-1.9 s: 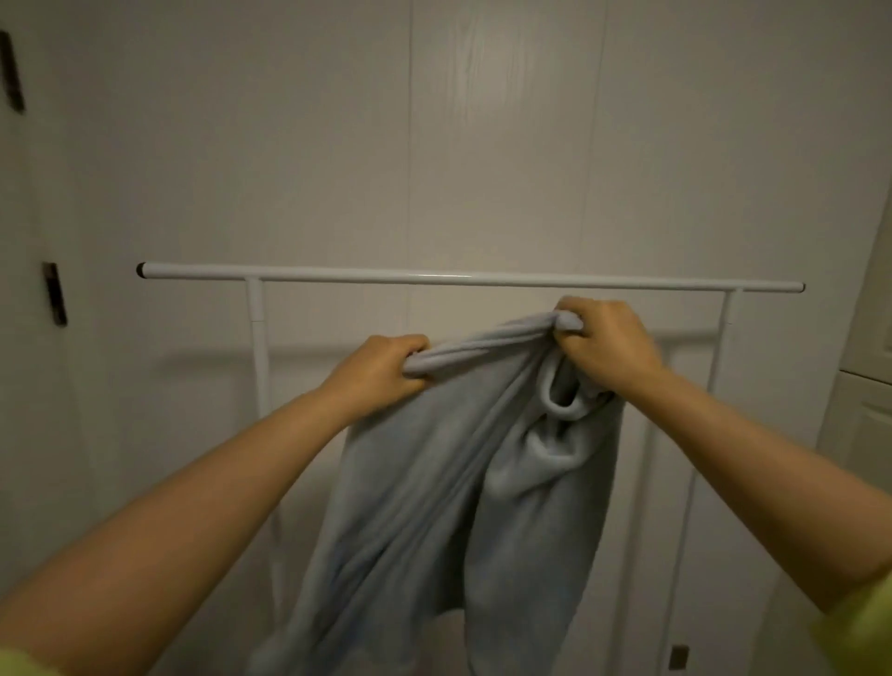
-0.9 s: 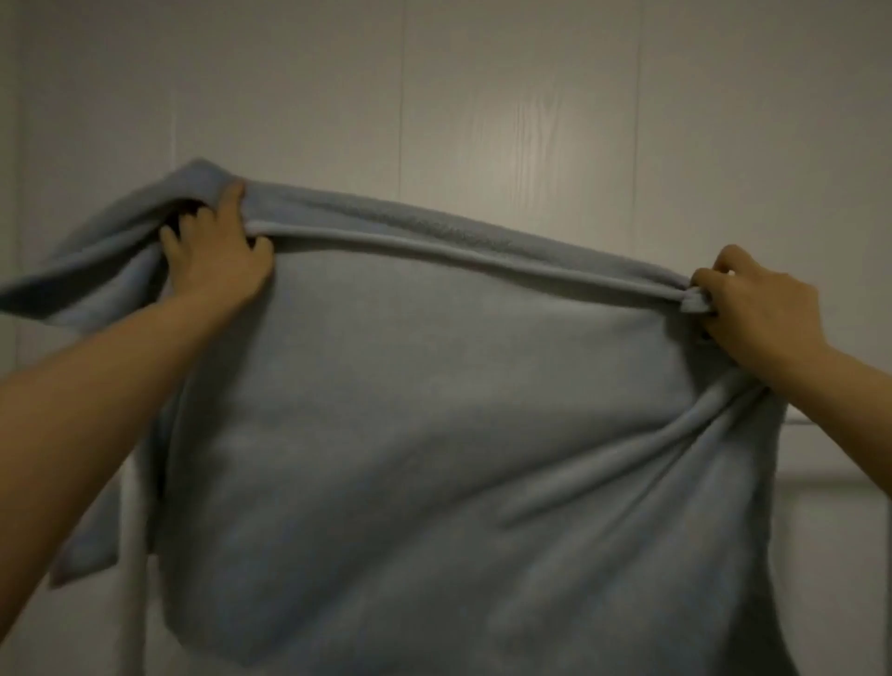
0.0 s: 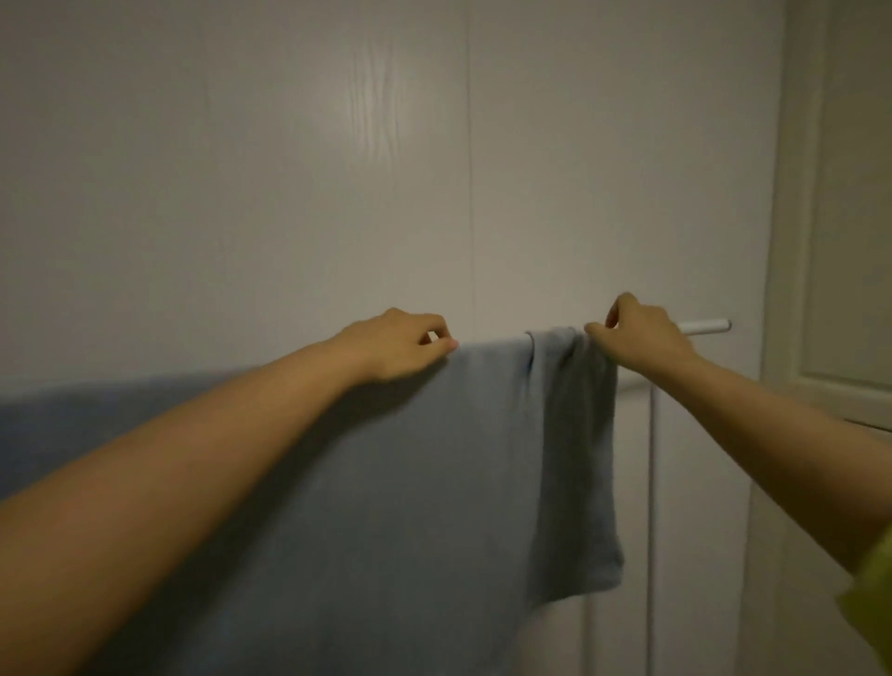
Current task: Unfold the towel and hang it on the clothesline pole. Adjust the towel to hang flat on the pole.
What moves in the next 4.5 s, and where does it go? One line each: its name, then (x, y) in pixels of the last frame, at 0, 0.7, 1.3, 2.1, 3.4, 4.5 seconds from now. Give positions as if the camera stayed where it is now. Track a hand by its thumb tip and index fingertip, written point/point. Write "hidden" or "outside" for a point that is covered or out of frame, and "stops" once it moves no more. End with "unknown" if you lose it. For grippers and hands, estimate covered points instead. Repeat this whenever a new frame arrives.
light blue towel: (362, 509) (460, 466) (448, 479) (242, 524) (74, 566) (281, 529)
left hand: (456, 339)/(448, 344) (467, 334)/(449, 352) (441, 336)/(424, 348) outside outside (220, 375)/(187, 389)
right hand: (589, 324)/(611, 325) (630, 274)/(632, 288) (484, 327)/(488, 336) outside outside (409, 364)/(411, 341)

